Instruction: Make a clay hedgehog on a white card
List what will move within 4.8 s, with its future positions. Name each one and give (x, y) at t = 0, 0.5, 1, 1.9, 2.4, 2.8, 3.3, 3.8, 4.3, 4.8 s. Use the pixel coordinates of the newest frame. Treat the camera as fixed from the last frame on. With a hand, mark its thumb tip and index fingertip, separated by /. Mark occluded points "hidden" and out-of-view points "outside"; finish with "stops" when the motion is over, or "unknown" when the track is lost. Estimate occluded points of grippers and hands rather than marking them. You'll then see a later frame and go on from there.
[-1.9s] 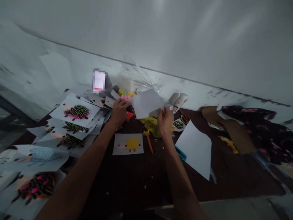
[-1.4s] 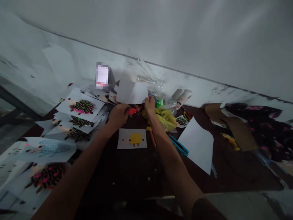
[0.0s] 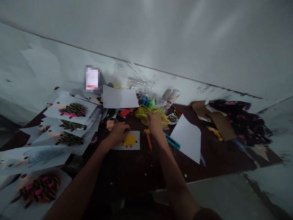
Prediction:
left hand: (125, 131)/(129, 132) (125, 131)/(129, 132) (125, 131)/(129, 132) (126, 130)/(129, 131) (125, 131)/(129, 131) (125, 130)/(129, 131) (125, 131)/(129, 132) (122, 125)/(126, 126) (124, 129)/(128, 128) (126, 130)/(128, 131)
right hand: (148, 117)/(144, 115) (148, 116)/(147, 116) (148, 113)/(146, 112) (140, 118)/(137, 117) (136, 122)/(135, 122) (141, 121)/(140, 121) (133, 123)/(132, 123) (136, 121)/(132, 121) (130, 129)/(129, 129) (130, 130)/(127, 131)

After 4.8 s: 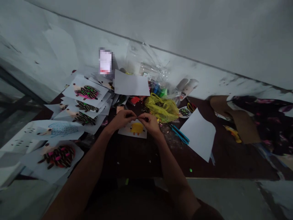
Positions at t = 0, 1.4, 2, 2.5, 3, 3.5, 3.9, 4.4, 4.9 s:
small dark hedgehog spine: (137, 117) (134, 124) (134, 124) (134, 124) (134, 124) (134, 124) (134, 124) hidden hidden
small dark hedgehog spine: hidden hidden hidden hidden (146, 109) (137, 114) (141, 112) (136, 125) (135, 124)
left hand: (135, 118)/(137, 119) (128, 120)/(133, 120) (129, 120)/(133, 120) (130, 120)/(134, 120) (130, 119)/(134, 119) (136, 116)/(137, 116) (132, 118)/(135, 118) (129, 120)/(133, 119) (129, 120)/(133, 121)
right hand: (139, 119)/(136, 119) (135, 122)/(132, 124) (139, 119)/(135, 119) (147, 111)/(147, 112) (146, 109)/(144, 109) (138, 115)/(138, 114) (140, 114)/(138, 114) (137, 124)/(133, 125) (135, 124)/(133, 125)

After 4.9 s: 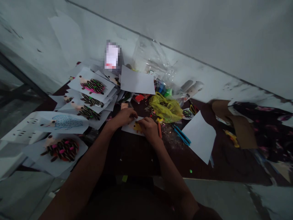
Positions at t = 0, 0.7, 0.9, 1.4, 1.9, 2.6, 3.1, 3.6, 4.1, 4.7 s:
small dark hedgehog spine: hidden hidden hidden hidden hidden (147, 114) (147, 118) (141, 120) stops
right hand: (139, 122)/(136, 123) (139, 123)/(135, 123) (140, 122)/(137, 122) (152, 112)/(149, 113) (150, 107)/(147, 107) (147, 115)/(146, 114) (149, 118)/(146, 119) (143, 120)/(139, 120) stops

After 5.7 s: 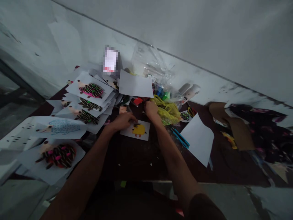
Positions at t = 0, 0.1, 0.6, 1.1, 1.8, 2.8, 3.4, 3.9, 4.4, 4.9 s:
small dark hedgehog spine: hidden hidden hidden hidden hidden hidden (147, 112) (146, 120) (143, 121) (142, 125)
right hand: (147, 104)/(145, 105) (147, 104)/(146, 105) (143, 123)/(141, 124) (142, 125)/(138, 125) (141, 124)/(138, 125) (145, 111)/(143, 111) (148, 112)/(145, 112) (148, 120)/(145, 121) (146, 122)/(142, 121) (142, 125)/(138, 124)

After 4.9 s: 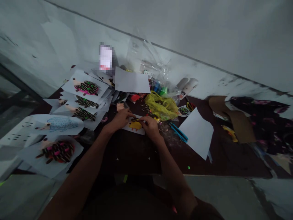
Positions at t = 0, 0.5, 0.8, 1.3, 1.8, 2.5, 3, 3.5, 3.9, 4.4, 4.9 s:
left hand: (127, 117)/(136, 117) (130, 117)/(136, 117) (132, 119)/(136, 118) (132, 118)/(135, 119) (132, 118)/(136, 119) (131, 117)/(134, 119) (131, 118)/(134, 119) (131, 116)/(134, 117) (128, 115)/(135, 114) (130, 113)/(134, 114) (131, 112)/(134, 113)
right hand: (140, 121)/(136, 120) (138, 120)/(135, 121) (138, 120)/(135, 120) (137, 121)/(135, 121) (139, 120)/(136, 121) (135, 120)/(133, 118) (134, 120)/(133, 121) (141, 115)/(138, 114) (142, 110)/(142, 110) (145, 112)/(142, 114) (144, 115)/(141, 115)

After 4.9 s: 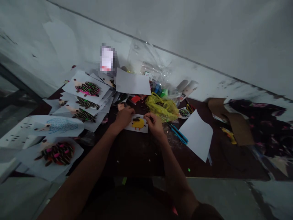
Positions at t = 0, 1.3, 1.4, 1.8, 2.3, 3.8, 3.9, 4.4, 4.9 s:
small dark hedgehog spine: (144, 117) (137, 120) (137, 120) (136, 120) (137, 121) hidden hidden hidden hidden
left hand: (131, 113)/(134, 114) (129, 116)/(135, 115) (129, 116)/(134, 116) (128, 116)/(135, 117) (129, 116)/(136, 118) (135, 120)/(137, 118) stops
right hand: (144, 117)/(141, 117) (138, 122)/(135, 121) (137, 122)/(135, 121) (138, 122)/(135, 121) (146, 114)/(144, 114) (143, 120)/(139, 120) (142, 121)/(138, 120) stops

